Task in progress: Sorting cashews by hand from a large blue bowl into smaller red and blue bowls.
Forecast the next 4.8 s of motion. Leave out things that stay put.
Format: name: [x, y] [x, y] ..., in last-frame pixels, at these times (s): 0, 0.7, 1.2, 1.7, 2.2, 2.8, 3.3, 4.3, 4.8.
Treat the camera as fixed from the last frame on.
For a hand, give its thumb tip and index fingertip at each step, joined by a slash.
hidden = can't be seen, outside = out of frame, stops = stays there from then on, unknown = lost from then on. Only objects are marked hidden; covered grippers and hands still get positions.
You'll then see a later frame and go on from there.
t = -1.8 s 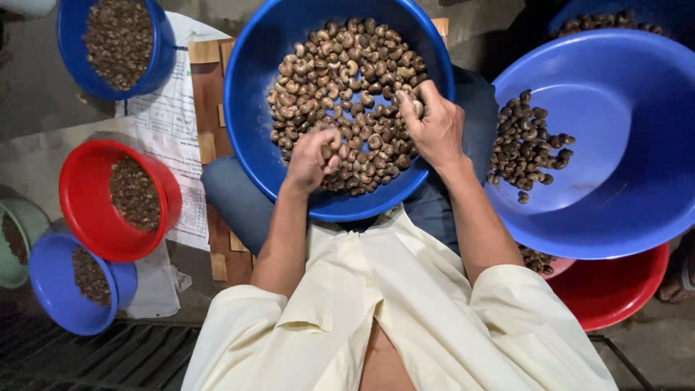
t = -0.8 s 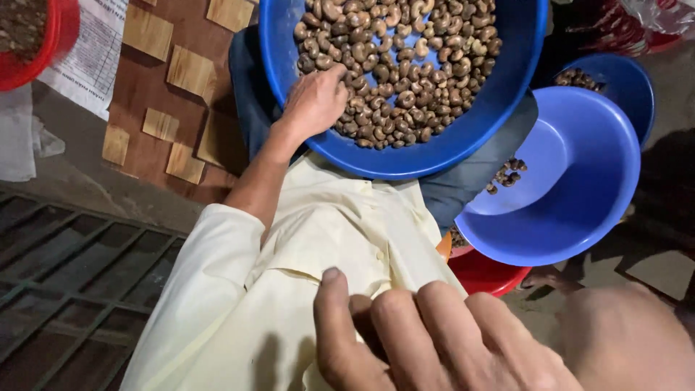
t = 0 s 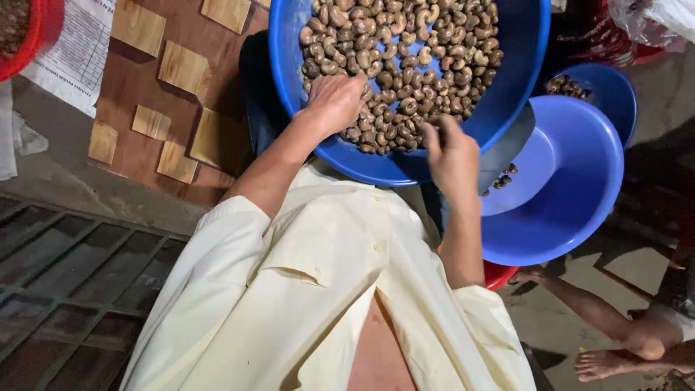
handful of cashews: hidden hidden hidden hidden [414, 125] [507, 148] [497, 190] hidden hidden
left hand: [360, 101]/[351, 94] [375, 94]/[367, 96] [377, 78]/[376, 88] [379, 87]/[379, 92] [413, 70]/[414, 73] [251, 49]/outside [384, 111]/[386, 96] [386, 87]/[401, 77] [391, 84]/[402, 77]
right hand: [427, 127]/[431, 123] [447, 107]/[457, 90] [398, 126]/[412, 112] [396, 130]/[410, 114] [438, 111]/[411, 100] [532, 126]/[506, 120] [510, 187]/[504, 184] [492, 112]/[528, 95] [462, 85]/[484, 66]

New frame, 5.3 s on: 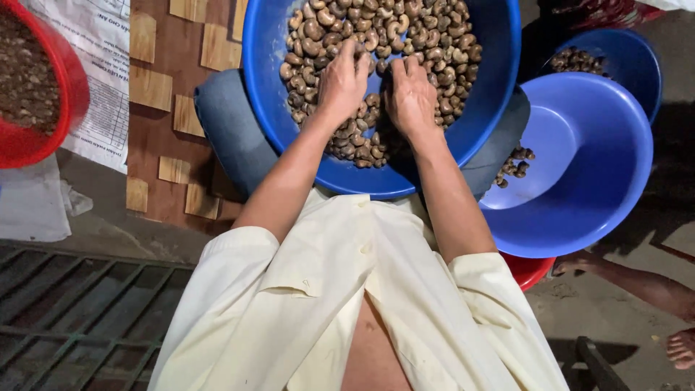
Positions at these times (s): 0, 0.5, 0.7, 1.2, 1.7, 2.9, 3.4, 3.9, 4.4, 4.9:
left hand: [365, 55]/[360, 49] [357, 49]/[362, 50] [368, 67]/[373, 65] [367, 91]/[368, 84] [359, 52]/[334, 29] [355, 88]/[351, 90] [368, 88]/[370, 64] [365, 46]/[375, 68] [368, 79]/[364, 62] [364, 57]/[366, 56]
right hand: [395, 82]/[396, 63] [398, 78]/[407, 72] [414, 59]/[408, 57] [401, 74]/[409, 71] [387, 85]/[397, 85] [430, 49]/[425, 56] [386, 74]/[395, 59] [403, 50]/[396, 53] [435, 34]/[421, 40] [400, 90]/[410, 85]

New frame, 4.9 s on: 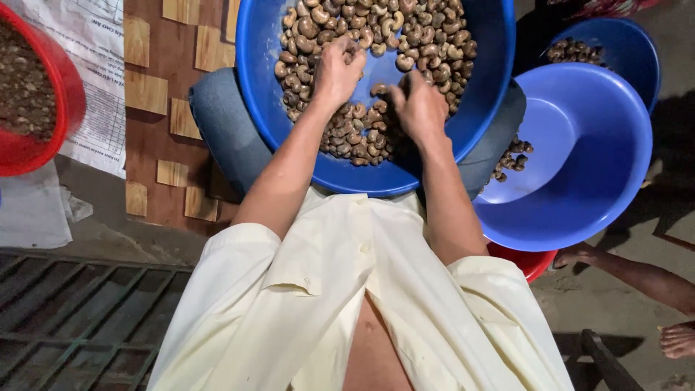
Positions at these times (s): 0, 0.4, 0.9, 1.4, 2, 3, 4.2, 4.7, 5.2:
handful of cashews: [415, 70] [419, 74] [423, 79] [394, 83] [513, 107] [511, 158] hidden hidden hidden
left hand: [358, 54]/[361, 53] [377, 97]/[378, 77] [373, 81]/[372, 74] [384, 91]/[394, 63] [347, 82]/[349, 75] [345, 83]/[352, 64] [326, 50]/[334, 38] [334, 62]/[326, 45] [319, 38]/[330, 35]
right hand: [396, 87]/[406, 82] [391, 90]/[409, 85] [441, 54]/[423, 50] [406, 51]/[385, 65] [539, 88]/[519, 83] [532, 167]/[521, 166] [362, 86]/[363, 84] [392, 46]/[387, 51] [352, 77]/[349, 64]

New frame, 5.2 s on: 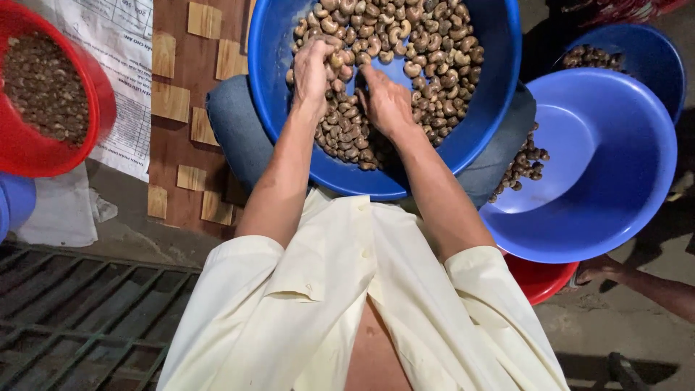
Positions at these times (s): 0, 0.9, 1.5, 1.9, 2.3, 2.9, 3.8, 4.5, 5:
handful of cashews: hidden hidden hidden hidden [388, 85] [408, 78] [386, 90] [525, 120] [506, 177]
left hand: [329, 48]/[340, 44] [348, 59]/[351, 54] [350, 71]/[350, 60] [336, 38]/[351, 26] [340, 31]/[347, 44] [364, 71]/[363, 49] [391, 81]/[394, 60] [355, 64]/[355, 48] [359, 69]/[364, 58]
right hand: [361, 85]/[359, 72] [366, 93]/[381, 80] [380, 72]/[382, 75] [375, 82]/[385, 56] [374, 62]/[400, 46] [433, 45]/[416, 69] [398, 52]/[376, 65] [551, 105]/[536, 98] [524, 174]/[515, 170]

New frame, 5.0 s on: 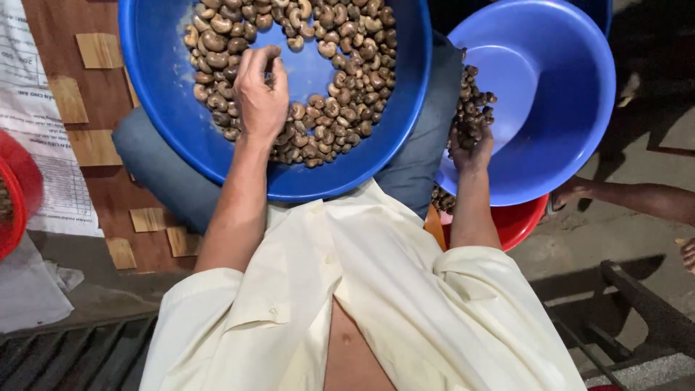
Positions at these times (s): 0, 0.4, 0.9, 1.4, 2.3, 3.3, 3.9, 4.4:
left hand: [276, 63]/[277, 50] [291, 66]/[287, 50] [293, 74]/[297, 75] [298, 74]/[300, 62] [289, 84]/[289, 73] [245, 61]/[246, 41] [249, 76]/[248, 59] [221, 27]/[225, 6]
right hand: [486, 123]/[477, 122] [495, 68]/[532, 38] [432, 321]/[421, 310] [365, 289]/[359, 279] [369, 85]/[365, 61] [349, 90]/[349, 68] [280, 54]/[277, 36] [292, 21]/[290, 24]

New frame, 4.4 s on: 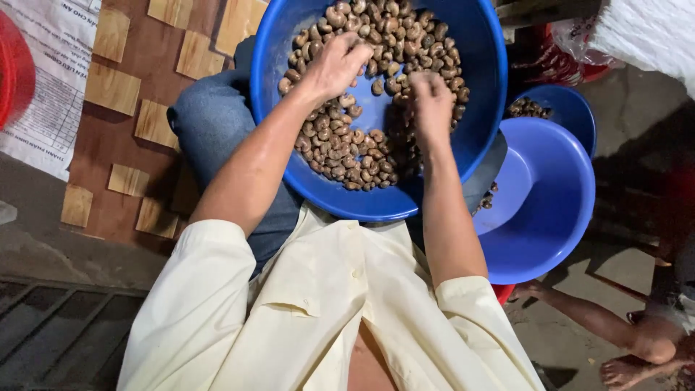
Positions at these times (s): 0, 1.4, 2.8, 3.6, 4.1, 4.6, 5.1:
handful of cashews: [408, 100] [421, 86] hidden hidden [432, 79] [402, 102] [395, 110]
handful of cashews: hidden hidden hidden [352, 71] [352, 66] [353, 61] [354, 54]
left hand: [365, 53]/[364, 37] [379, 58]/[383, 54] [378, 68]/[374, 57] [365, 53]/[369, 57] [347, 83]/[345, 95] [351, 89]/[351, 88] [362, 27]/[372, 31]
right hand: [418, 75]/[412, 76] [426, 69]/[421, 62] [384, 103]/[397, 81] [395, 78]/[398, 78] [453, 65]/[439, 48] [412, 70]/[400, 85] [364, 120]/[373, 104]

